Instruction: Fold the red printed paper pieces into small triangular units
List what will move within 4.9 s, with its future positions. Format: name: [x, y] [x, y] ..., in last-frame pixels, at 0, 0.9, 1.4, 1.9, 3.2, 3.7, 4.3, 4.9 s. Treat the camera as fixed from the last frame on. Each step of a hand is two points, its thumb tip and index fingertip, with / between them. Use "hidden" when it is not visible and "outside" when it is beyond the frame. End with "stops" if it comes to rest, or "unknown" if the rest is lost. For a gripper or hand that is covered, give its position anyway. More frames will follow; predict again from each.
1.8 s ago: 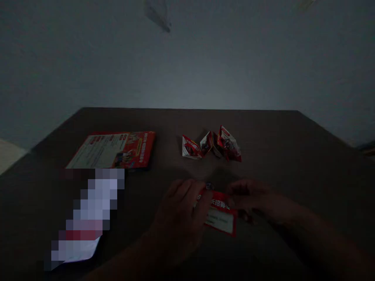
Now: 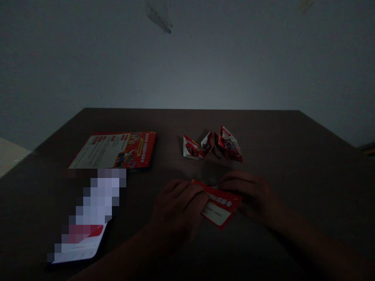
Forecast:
red printed paper piece: [216, 202] [218, 186] [219, 194] [218, 211] [209, 195] [208, 194] stops
left hand: [204, 203]/[209, 198] [198, 201]/[207, 188] [202, 205]/[216, 197] [211, 212]/[213, 210] [206, 206]/[206, 205] [205, 206]/[207, 202] [201, 205]/[198, 203] [191, 205]/[186, 203]
right hand: [226, 197]/[219, 191] [239, 190]/[240, 179] [235, 187]/[229, 173] [224, 194]/[217, 182] [219, 209]/[214, 207] [214, 206]/[211, 202] [217, 205]/[217, 203] [224, 204]/[228, 205]

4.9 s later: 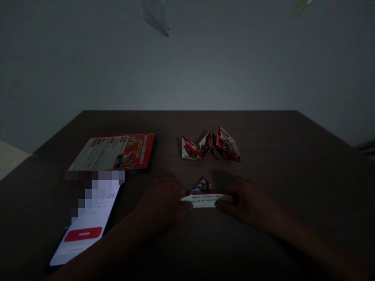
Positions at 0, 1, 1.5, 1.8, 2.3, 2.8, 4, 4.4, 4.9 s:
red printed paper piece: [204, 194] [203, 191] [202, 185] [202, 186] [203, 201] [204, 199] [206, 200] stops
left hand: [189, 204]/[184, 203] [186, 207]/[184, 209] [190, 198]/[191, 198] [189, 196]/[189, 195] [195, 212]/[197, 210] [198, 213]/[197, 212] [188, 211]/[180, 214] [185, 210]/[178, 212] [183, 211]/[178, 214]
right hand: [221, 203]/[225, 204] [227, 195]/[226, 196] [220, 195]/[213, 194] [221, 194]/[213, 192] [209, 213]/[208, 209] [208, 212]/[209, 211] [224, 208]/[222, 206] [235, 206]/[238, 209] [242, 208]/[238, 207]

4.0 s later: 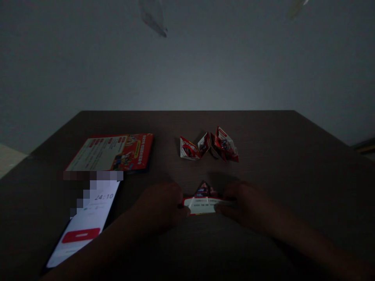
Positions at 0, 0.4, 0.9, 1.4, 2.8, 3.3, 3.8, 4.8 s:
left hand: [186, 211]/[178, 214] [183, 210]/[176, 212] [180, 211]/[175, 214] [181, 211]/[178, 213] [192, 209]/[196, 208] [201, 211]/[201, 205] [201, 208]/[203, 205] [202, 206]/[203, 203]
right hand: [221, 207]/[220, 206] [233, 206]/[236, 208] [240, 208]/[236, 206] [231, 211]/[228, 210] [225, 204]/[221, 206] [221, 209]/[210, 206] [215, 207]/[210, 203] [213, 206]/[209, 204]

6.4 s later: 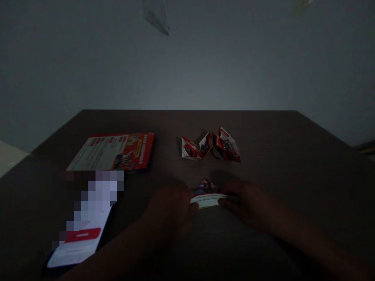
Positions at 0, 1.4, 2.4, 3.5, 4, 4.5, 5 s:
red printed paper piece: [207, 196] [207, 185] [209, 186] [211, 193] [211, 191] [210, 187] [211, 175]
left hand: [194, 204]/[192, 205] [193, 191]/[190, 194] [201, 199]/[199, 185] [206, 205]/[203, 202] [205, 203]/[200, 197] [203, 197]/[196, 186] [189, 184]/[184, 169]
right hand: [224, 202]/[221, 201] [225, 187]/[222, 186] [227, 188]/[231, 187] [225, 206]/[223, 198] [227, 195]/[219, 191] [231, 188]/[224, 173] [236, 177]/[231, 161]

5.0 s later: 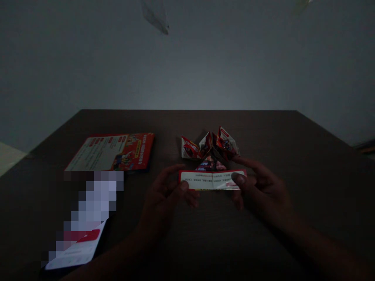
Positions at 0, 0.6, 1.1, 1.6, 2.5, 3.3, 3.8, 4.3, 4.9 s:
red printed paper piece: [212, 174] [212, 173] [210, 179] [219, 183] [218, 198] [222, 211] [221, 205] [220, 205] [218, 203]
left hand: [189, 184]/[183, 168] [187, 189]/[179, 172] [191, 193]/[195, 183] [191, 192]/[199, 189] [195, 199]/[204, 185] [201, 209]/[206, 182] [200, 203]/[205, 204] [204, 210]/[208, 210] [201, 208]/[206, 205]
right hand: [236, 176]/[231, 160] [237, 178]/[232, 164] [236, 185]/[227, 183] [251, 180]/[230, 173] [223, 188]/[217, 183] [218, 197]/[210, 190] [218, 195]/[212, 188] [220, 194]/[215, 188] [220, 197]/[212, 190]

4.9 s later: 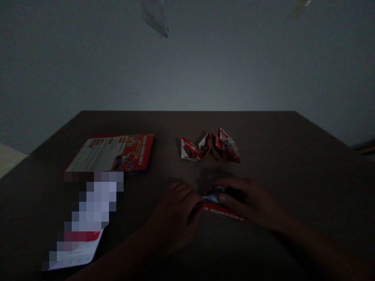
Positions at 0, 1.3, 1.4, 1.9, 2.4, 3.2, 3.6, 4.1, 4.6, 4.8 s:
red printed paper piece: [217, 205] [214, 202] [214, 202] [214, 202] [213, 202] [208, 192] [209, 198] [209, 196] [211, 193] [212, 193]
right hand: [219, 198]/[211, 191] [219, 204]/[210, 199] [219, 204]/[210, 198] [221, 196]/[213, 195] [219, 205]/[211, 194] [225, 197]/[218, 198] [222, 230]/[210, 212] [222, 211]/[215, 212] [214, 213]/[210, 214] [214, 212]/[209, 214]

